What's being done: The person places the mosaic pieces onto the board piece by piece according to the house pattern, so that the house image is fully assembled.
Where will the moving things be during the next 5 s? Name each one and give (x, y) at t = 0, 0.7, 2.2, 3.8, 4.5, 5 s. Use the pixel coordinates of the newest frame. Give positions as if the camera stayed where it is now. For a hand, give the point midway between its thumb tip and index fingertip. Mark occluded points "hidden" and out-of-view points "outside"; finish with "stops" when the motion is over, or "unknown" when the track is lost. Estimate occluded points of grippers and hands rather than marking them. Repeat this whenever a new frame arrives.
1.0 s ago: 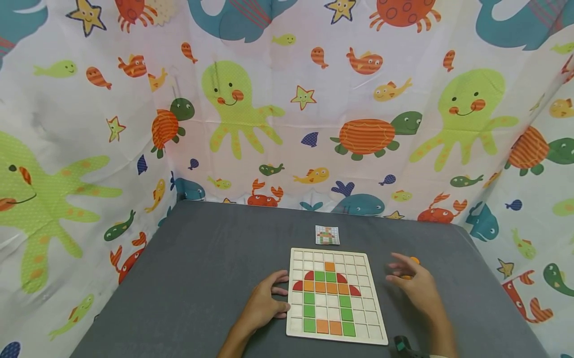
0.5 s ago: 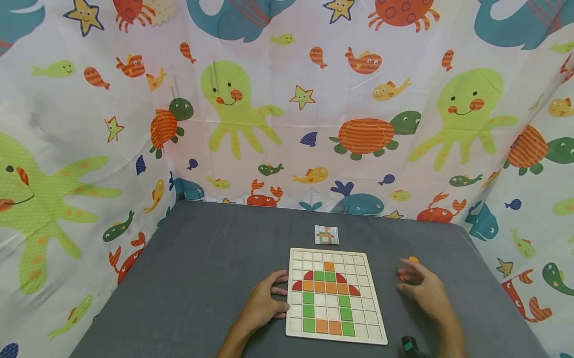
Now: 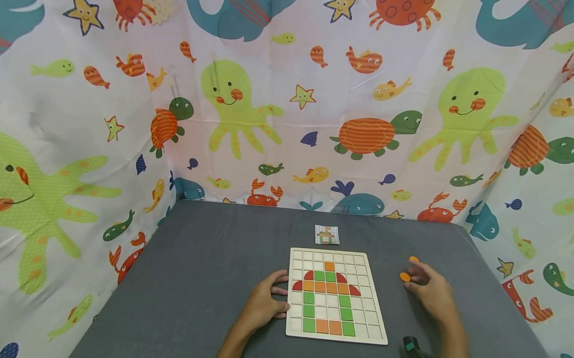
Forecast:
round orange mosaic piece: (405, 276) (403, 279) (349, 261) (329, 257) stops
right hand: (407, 271) (404, 271) (350, 253) (330, 249) (335, 248) (352, 243)

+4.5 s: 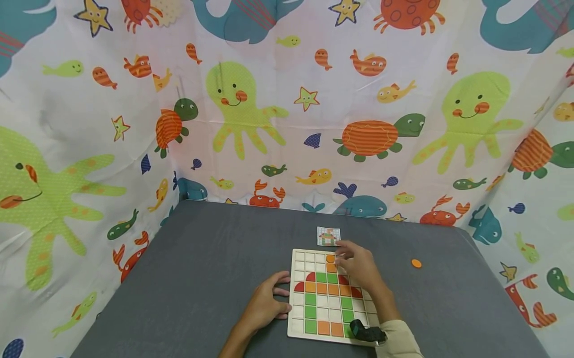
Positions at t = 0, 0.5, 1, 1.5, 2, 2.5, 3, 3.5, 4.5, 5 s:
round orange mosaic piece: (416, 263) (416, 263) (416, 263) (416, 263) (416, 263) (416, 263) (414, 267) (409, 266) (370, 257) (354, 259)
right hand: (337, 250) (354, 245) (375, 244) (394, 247) (408, 254) (415, 257) (415, 260) (411, 258) (373, 248) (355, 248)

